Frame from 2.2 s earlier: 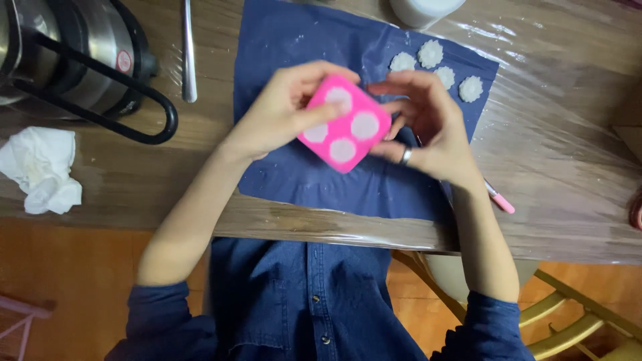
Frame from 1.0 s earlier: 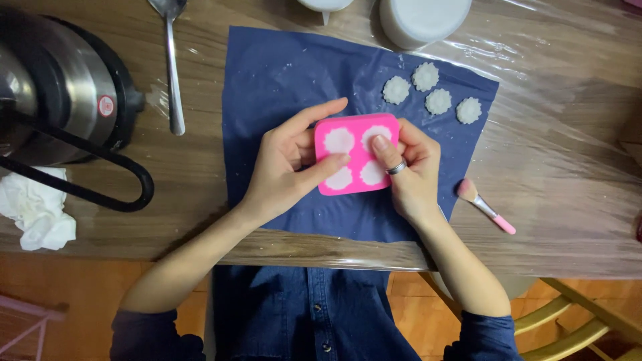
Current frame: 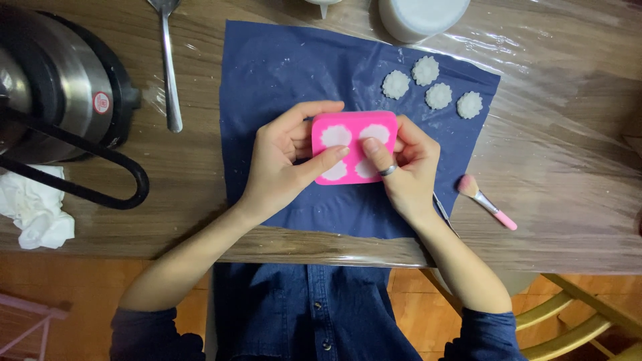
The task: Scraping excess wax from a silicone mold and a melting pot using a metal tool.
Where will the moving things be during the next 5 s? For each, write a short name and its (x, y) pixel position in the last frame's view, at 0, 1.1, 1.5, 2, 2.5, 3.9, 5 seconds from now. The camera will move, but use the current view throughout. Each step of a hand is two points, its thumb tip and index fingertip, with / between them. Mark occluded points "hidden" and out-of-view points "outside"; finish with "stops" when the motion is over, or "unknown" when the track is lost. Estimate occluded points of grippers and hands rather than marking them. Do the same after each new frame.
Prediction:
pink silicone mold: (354, 147) (329, 159) (330, 148) (336, 143) (337, 147) (337, 146) (346, 150)
left hand: (346, 153)/(342, 108) (346, 147)/(340, 128) (334, 132)/(333, 123) (341, 137)/(336, 118) (338, 134)/(334, 148) (341, 135)/(337, 117) (340, 138)/(336, 130)
right hand: (369, 135)/(371, 137) (343, 157)/(348, 133) (354, 149)/(357, 134) (354, 141)/(357, 131) (353, 140)/(356, 134) (356, 141)/(359, 121) (366, 138)/(367, 134)

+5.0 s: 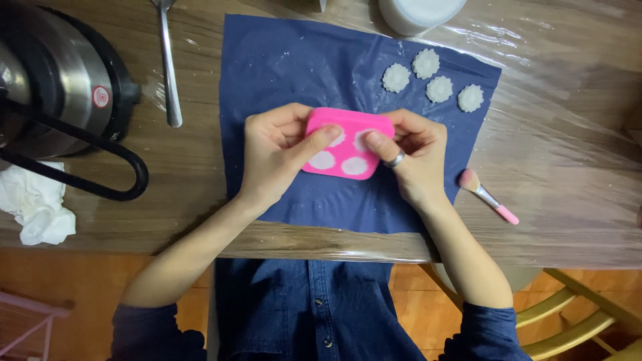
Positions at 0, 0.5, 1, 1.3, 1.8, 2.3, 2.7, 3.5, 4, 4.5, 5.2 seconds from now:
right hand: (367, 131)/(367, 127) (361, 128)/(365, 121) (371, 122)/(367, 123) stops

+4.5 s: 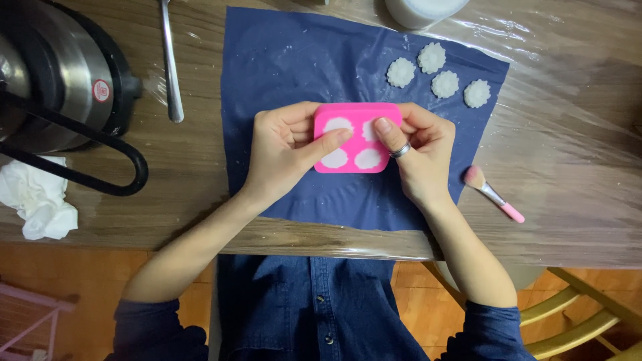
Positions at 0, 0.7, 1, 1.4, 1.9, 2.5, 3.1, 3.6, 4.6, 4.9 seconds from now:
right hand: (378, 116)/(374, 117) (376, 117)/(372, 119) (376, 117)/(371, 119) (376, 118)/(372, 117) (383, 114)/(379, 118) (381, 114)/(378, 116) (378, 117)/(374, 116) (379, 117)/(375, 117) (378, 117)/(375, 117) (368, 124)/(370, 118)

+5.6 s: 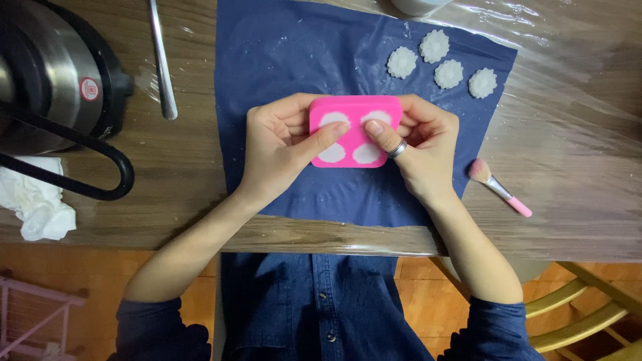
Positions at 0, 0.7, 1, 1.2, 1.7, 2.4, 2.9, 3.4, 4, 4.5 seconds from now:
pink silicone mold: (353, 131) (353, 132) (352, 134) (352, 134) (352, 134) (348, 106) (357, 103) stops
left hand: (348, 128)/(346, 109) (348, 126)/(345, 111) (347, 125)/(346, 113) (347, 125)/(346, 114) (346, 124)/(345, 113) (337, 117)/(329, 75) (348, 128)/(335, 63) (347, 126)/(335, 76) (349, 133)/(333, 68) (346, 130)/(337, 89)
right hand: (365, 120)/(370, 110) (365, 119)/(371, 109) (365, 122)/(371, 111) (366, 122)/(369, 112) (365, 122)/(370, 112) (359, 132)/(362, 110) (365, 130)/(372, 104) stops

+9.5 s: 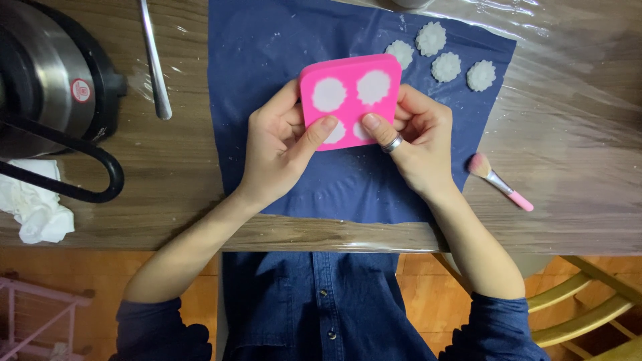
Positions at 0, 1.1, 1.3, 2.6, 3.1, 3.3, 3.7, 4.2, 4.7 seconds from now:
left hand: (335, 119)/(332, 82) (346, 133)/(332, 85) (343, 128)/(334, 89) (340, 125)/(334, 88) (340, 125)/(334, 88) stops

